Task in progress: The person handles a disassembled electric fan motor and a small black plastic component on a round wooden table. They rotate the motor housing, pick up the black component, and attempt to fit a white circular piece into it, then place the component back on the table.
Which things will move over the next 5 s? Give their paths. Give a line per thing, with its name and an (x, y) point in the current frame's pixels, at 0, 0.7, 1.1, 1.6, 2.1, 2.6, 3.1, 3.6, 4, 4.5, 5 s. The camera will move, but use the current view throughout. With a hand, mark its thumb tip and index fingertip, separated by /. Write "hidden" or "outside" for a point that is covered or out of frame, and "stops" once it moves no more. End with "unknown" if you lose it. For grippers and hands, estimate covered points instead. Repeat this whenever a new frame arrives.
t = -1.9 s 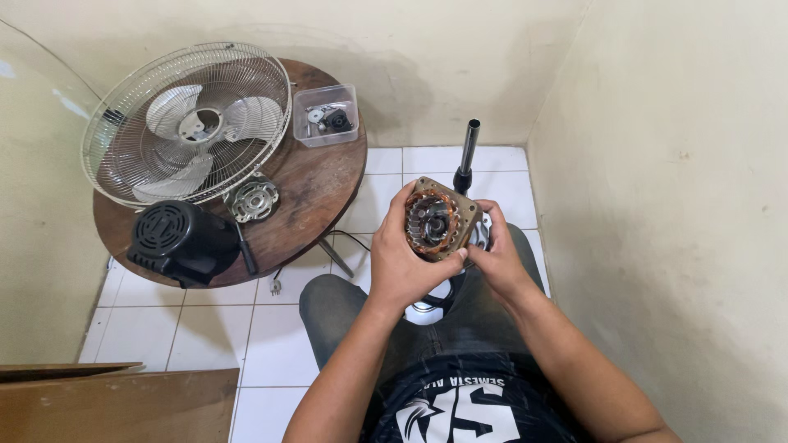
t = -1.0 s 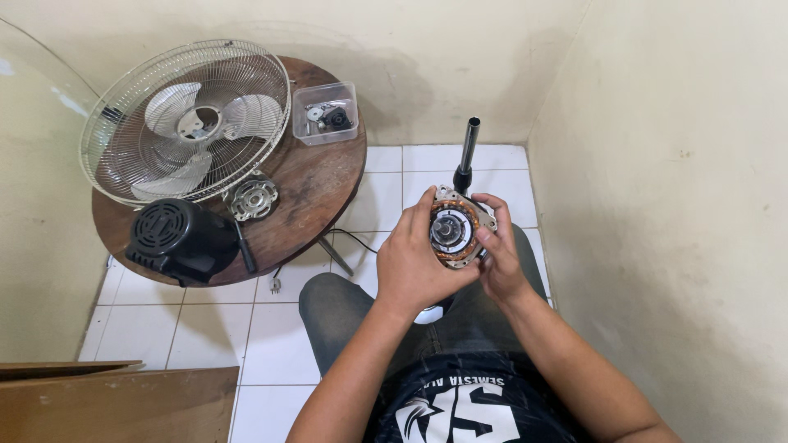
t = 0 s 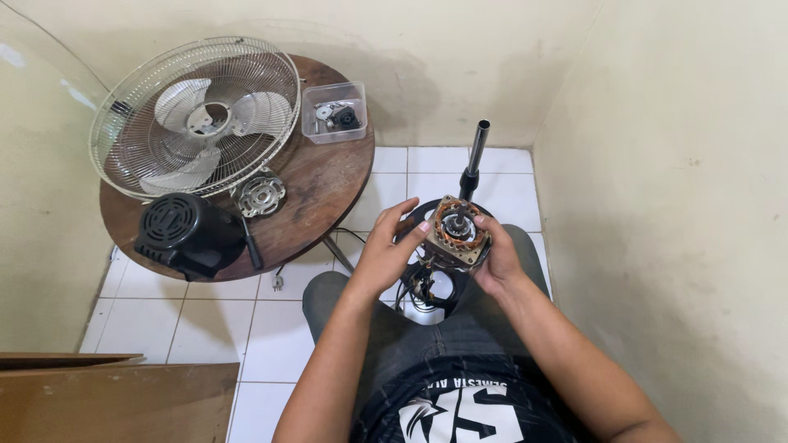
fan motor with copper windings: (458, 234) (377, 217) (320, 212) (316, 207) (317, 207) (316, 207) stops
left hand: (425, 226)/(416, 202) (344, 224)/(357, 227) (297, 230)/(313, 229) (297, 221)/(302, 216) (298, 221)/(300, 215) (285, 214)/(290, 218) (277, 215)/(281, 213) (281, 213)/(286, 217) (277, 214)/(278, 225) (277, 216)/(280, 221) (289, 226)/(285, 219)
right hand: (478, 218)/(456, 209) (386, 194)/(371, 198) (319, 187)/(312, 198) (319, 184)/(317, 188) (320, 186)/(321, 189) (341, 181)/(327, 188) (345, 200)/(329, 190) (331, 192)/(332, 192) (331, 198)/(338, 198) (336, 228)/(309, 182) (338, 215)/(316, 187)

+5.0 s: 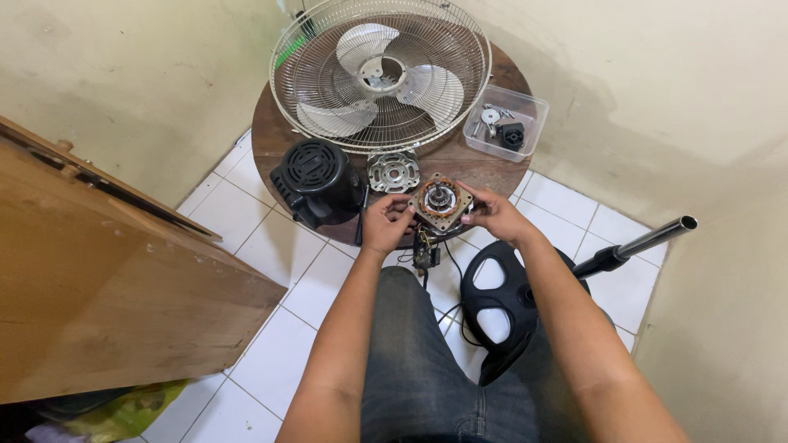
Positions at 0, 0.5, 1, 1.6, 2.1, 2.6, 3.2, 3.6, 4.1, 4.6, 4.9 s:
left hand: (413, 209)/(411, 199) (410, 202)/(413, 188) (420, 209)/(414, 191) (423, 208)/(416, 188) stops
right hand: (463, 222)/(456, 183) (460, 227)/(461, 194) (463, 234)/(469, 173) (456, 245)/(451, 175) (448, 245)/(462, 172) (448, 243)/(461, 178) (455, 240)/(460, 181) (456, 241)/(462, 183) (456, 241)/(462, 184) (457, 242)/(462, 181) (464, 239)/(464, 177)

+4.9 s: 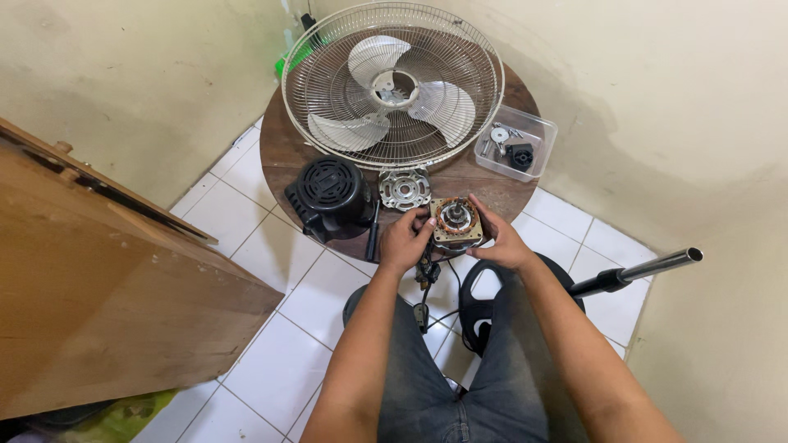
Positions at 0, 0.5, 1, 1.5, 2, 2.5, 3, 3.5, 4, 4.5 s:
silver metal motor end cover: (404, 188) (404, 188) (404, 188) (404, 188) (404, 188) (404, 188) (404, 188) (404, 188) (407, 186) (419, 195)
left hand: (435, 222)/(425, 214) (436, 224)/(424, 215) (433, 225)/(424, 216) (435, 225)/(424, 216) (417, 215)/(416, 211) (428, 293)/(412, 280) (396, 265)/(387, 258) (404, 252)/(399, 251) (409, 215)/(414, 210) (408, 212)/(405, 205)
right hand: (468, 256)/(470, 195) (464, 251)/(471, 195) (462, 250)/(469, 195) (460, 251)/(470, 194) (458, 252)/(471, 196) (454, 250)/(470, 199) (455, 255)/(476, 202) (455, 260)/(475, 205) (456, 260)/(476, 204) (454, 267)/(472, 195)

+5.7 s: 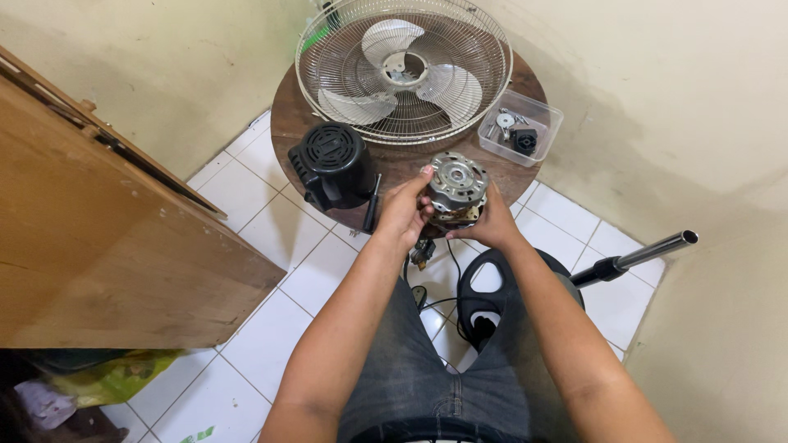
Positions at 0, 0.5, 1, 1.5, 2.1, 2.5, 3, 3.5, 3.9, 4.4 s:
left hand: (429, 169)/(432, 179) (425, 175)/(436, 177) (418, 171)/(432, 172) (459, 141)/(461, 153) (459, 154)/(458, 141) (447, 226)/(438, 166) (444, 225)/(432, 171) (439, 224)/(425, 174) stops

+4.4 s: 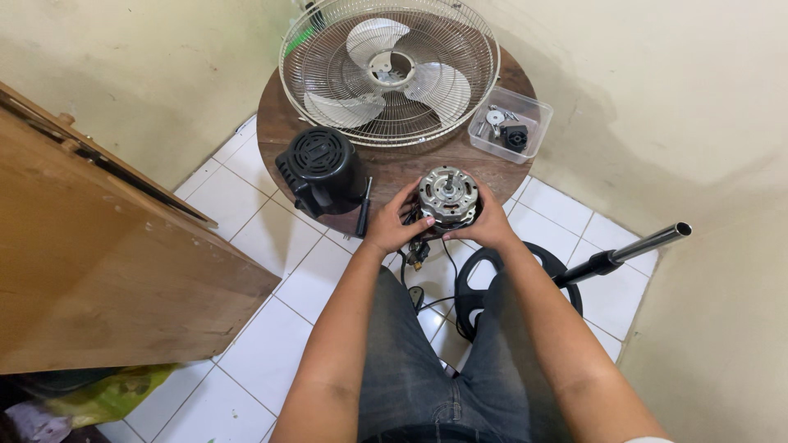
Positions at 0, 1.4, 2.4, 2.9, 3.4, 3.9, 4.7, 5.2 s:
fan motor with copper windings: (448, 209) (450, 209) (444, 189) stops
silver metal motor end cover: (448, 193) (450, 192) (441, 172) stops
left hand: (434, 224)/(418, 179) (437, 231)/(419, 182) (425, 191)/(415, 195) (426, 190)/(415, 196) (424, 195)/(415, 192) (439, 209)/(424, 152) (435, 211)/(422, 157) (444, 204)/(432, 147)
right hand: (445, 237)/(464, 172) (447, 238)/(455, 195) (447, 191)/(473, 189) (445, 212)/(463, 154) (446, 210)/(452, 153) (447, 208)/(456, 155) (445, 211)/(444, 154) (451, 203)/(454, 149)

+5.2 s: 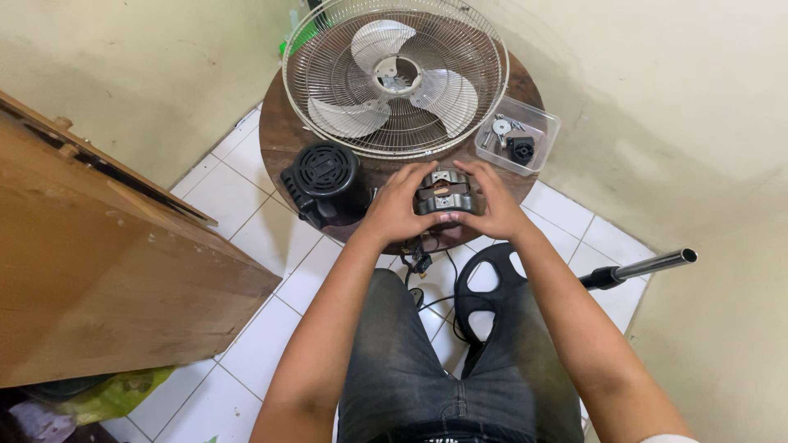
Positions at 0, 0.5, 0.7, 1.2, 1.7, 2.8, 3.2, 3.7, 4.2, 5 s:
small black plastic gearbox: (521, 149) (521, 149) (521, 150) (518, 162) (517, 165) (584, 162) (596, 211) (582, 213) (562, 185) (542, 168)
left hand: (445, 221)/(434, 161) (500, 167)/(498, 137) (516, 156)/(517, 139) (516, 153)/(513, 147) (508, 149)/(509, 147) (580, 179)/(564, 156) (584, 227)/(567, 207) (541, 222)/(539, 209) (510, 139)/(518, 130) (490, 140)/(489, 139)
right hand: (453, 219)/(457, 163) (533, 169)/(534, 158) (540, 169)/(543, 156) (534, 164)/(537, 149) (529, 166)/(533, 150) (619, 180)/(603, 154) (631, 222)/(606, 204) (614, 221)/(586, 203) (583, 175)/(569, 177) (561, 149)/(548, 158)

